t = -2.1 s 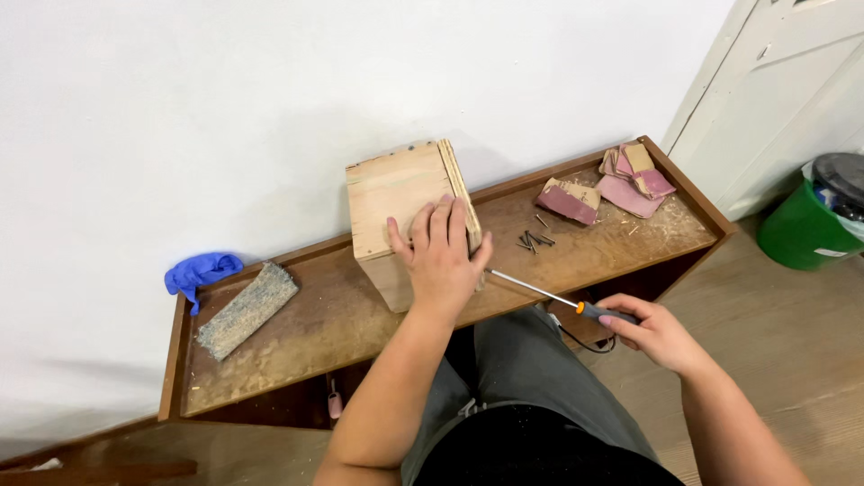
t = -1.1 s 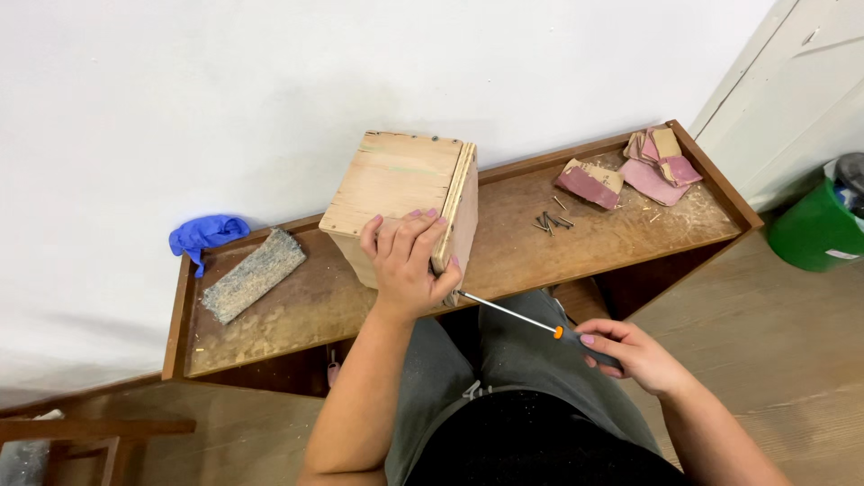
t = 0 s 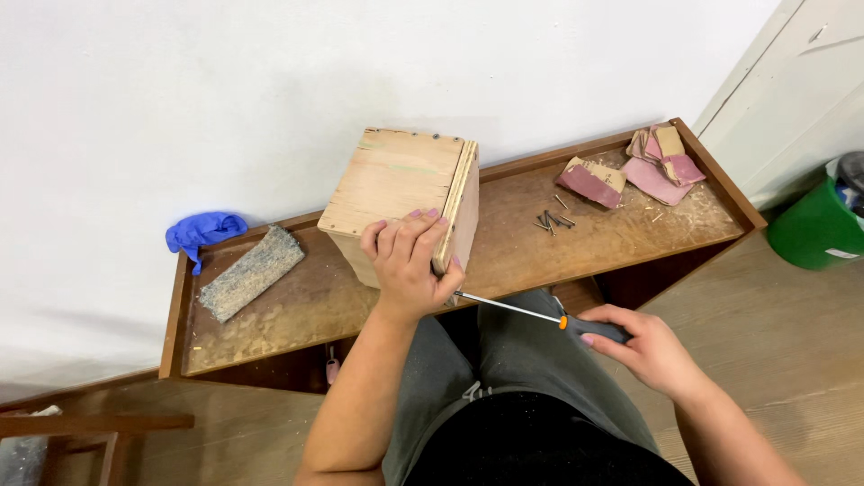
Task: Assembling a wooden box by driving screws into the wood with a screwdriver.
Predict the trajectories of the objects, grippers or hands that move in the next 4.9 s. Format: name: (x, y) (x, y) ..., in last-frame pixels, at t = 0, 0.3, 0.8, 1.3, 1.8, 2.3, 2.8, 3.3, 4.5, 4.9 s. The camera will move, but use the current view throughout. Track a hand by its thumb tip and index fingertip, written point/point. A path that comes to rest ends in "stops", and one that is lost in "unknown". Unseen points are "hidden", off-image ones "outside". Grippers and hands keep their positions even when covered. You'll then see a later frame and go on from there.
right hand: (586, 340)/(579, 329) (581, 352)/(583, 329) (587, 336)/(569, 335) (588, 333)/(578, 329) (589, 332)/(585, 312) (582, 325)/(577, 353) (584, 334)/(577, 328) (582, 334)/(574, 338) (588, 316)/(590, 328) (584, 322)/(586, 335)

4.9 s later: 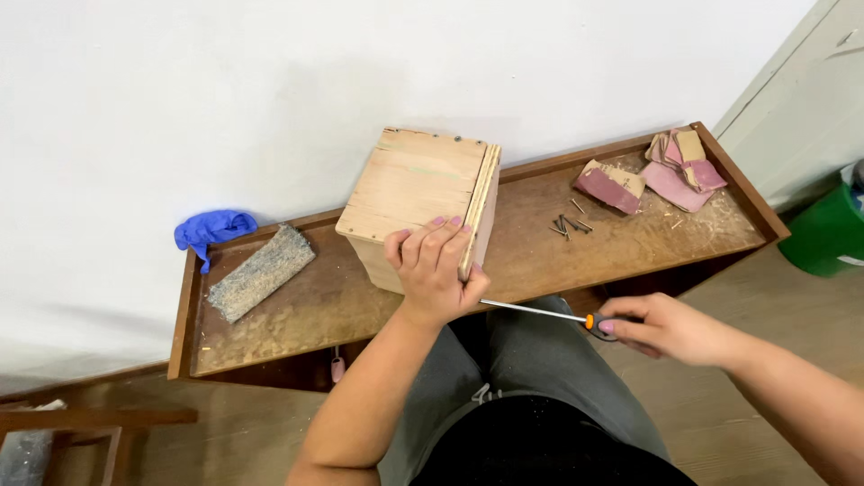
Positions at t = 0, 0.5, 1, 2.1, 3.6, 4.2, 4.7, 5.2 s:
left hand: (467, 262)/(469, 233) (467, 263)/(469, 234) (467, 262)/(469, 233) (462, 260)/(465, 229) (473, 266)/(451, 224) stops
right hand: (599, 330)/(600, 344) (601, 334)/(604, 329) (595, 335)/(602, 312) (584, 341)/(590, 313) (605, 333)/(585, 355) (607, 351)/(593, 366) (600, 345)/(600, 315) (588, 336)/(595, 364)

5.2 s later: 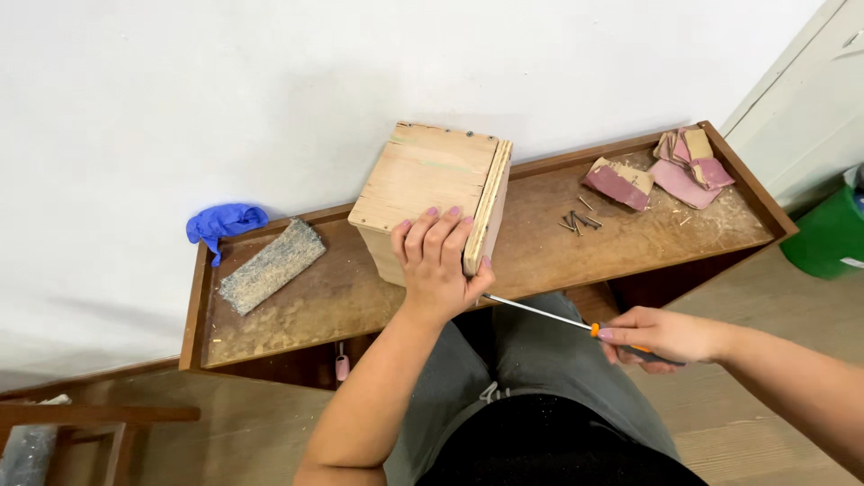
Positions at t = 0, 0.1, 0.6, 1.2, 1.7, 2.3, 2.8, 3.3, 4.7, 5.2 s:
right hand: (601, 333)/(607, 361) (600, 335)/(627, 353) (599, 338)/(609, 353) (594, 347)/(607, 325) (602, 332)/(618, 336) (598, 340)/(613, 351) (594, 336)/(602, 367) (594, 343)/(599, 375) (594, 329)/(615, 359) (593, 334)/(613, 318)

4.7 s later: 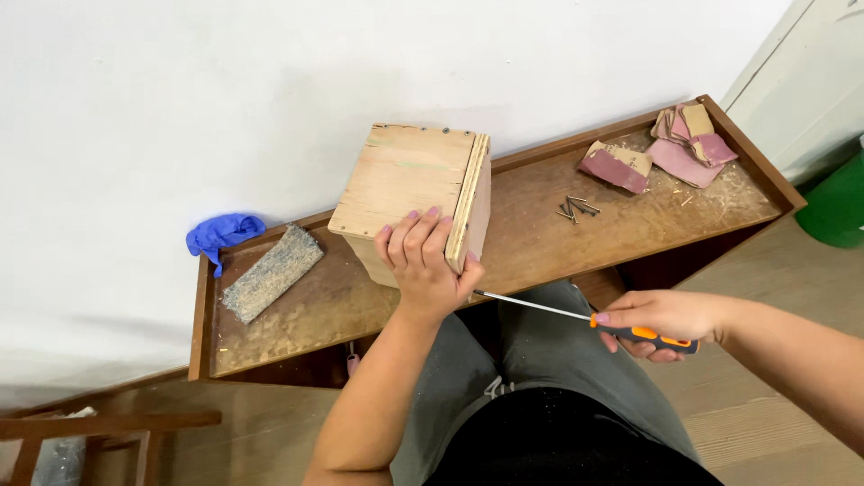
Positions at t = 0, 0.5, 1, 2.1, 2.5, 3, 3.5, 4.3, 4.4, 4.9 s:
gray and orange screwdriver: (591, 320) (590, 308) (594, 304) (590, 316) (594, 323) (588, 338) (583, 341) (583, 338) (583, 339) (590, 308)
left hand: (464, 253)/(449, 225) (465, 253)/(448, 224) (466, 252)/(450, 222) (465, 251)/(448, 223) (547, 334)/(551, 323) (532, 323)/(526, 339) (463, 252)/(454, 224) stops
right hand: (594, 319)/(617, 349) (594, 324)/(614, 307) (598, 323)/(632, 317) (592, 333)/(605, 315) (646, 345)/(597, 329) (631, 343)/(600, 370) (617, 353)/(593, 361) (617, 341)/(588, 355) (616, 341)/(586, 354) (607, 322)/(604, 297)

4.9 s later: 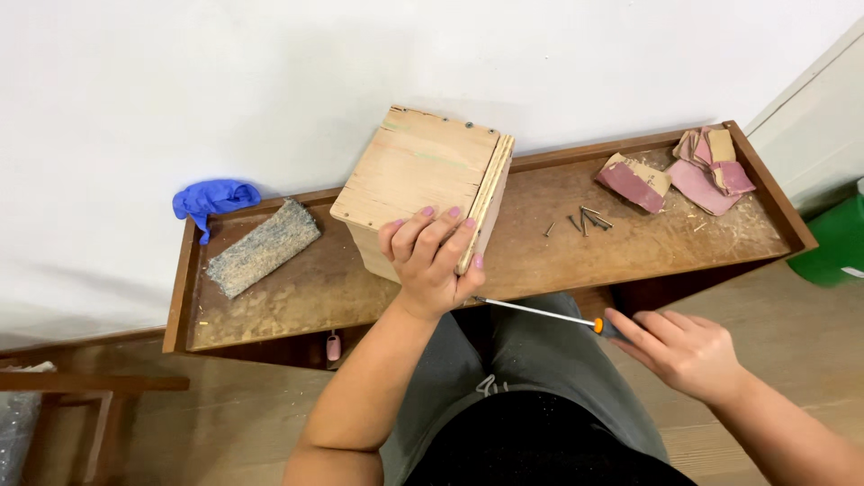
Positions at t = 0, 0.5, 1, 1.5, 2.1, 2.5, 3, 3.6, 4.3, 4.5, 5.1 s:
gray and orange screwdriver: (594, 325) (584, 351) (598, 324) (584, 346) (589, 341) (589, 339) (600, 318) (588, 334) (592, 334) (584, 342) (597, 328)
right hand: (609, 341)/(610, 317) (621, 369)/(600, 359) (614, 336)/(613, 314) (614, 360)/(598, 350) (600, 348)/(607, 330) (624, 331)/(594, 349) (621, 336)/(626, 317) (618, 345)/(609, 356) (609, 354)/(617, 331) (600, 365)/(600, 356) (617, 339)/(619, 336)

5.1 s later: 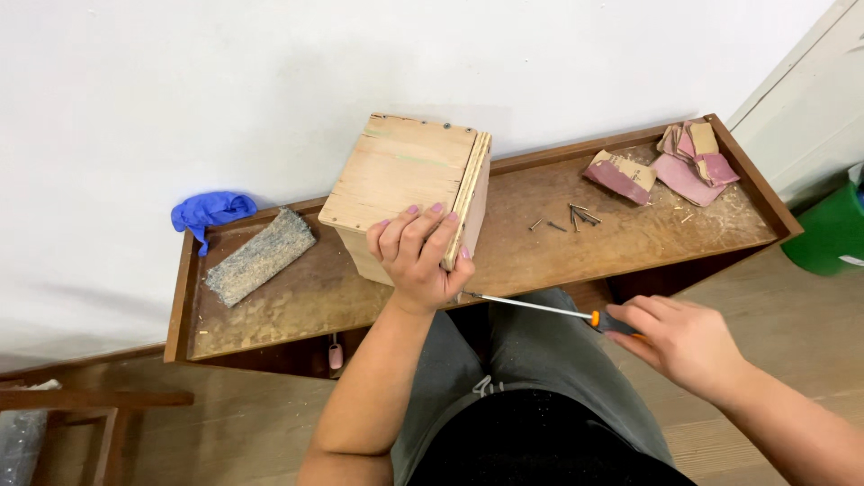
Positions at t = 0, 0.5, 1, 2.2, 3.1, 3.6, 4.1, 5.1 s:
gray and orange screwdriver: (591, 317) (605, 327) (505, 357) (586, 343) (590, 341) (572, 348) (595, 343) (577, 358)
left hand: (458, 243)/(455, 218) (459, 311)/(444, 281) (504, 344)/(522, 347) (467, 298)/(480, 293) stops
right hand: (611, 328)/(613, 324) (616, 351)/(622, 332) (550, 374)/(537, 375) (633, 362)/(623, 368) (647, 353)/(631, 362) (637, 363)/(622, 346) (648, 367)/(637, 356) (628, 381)/(610, 381)

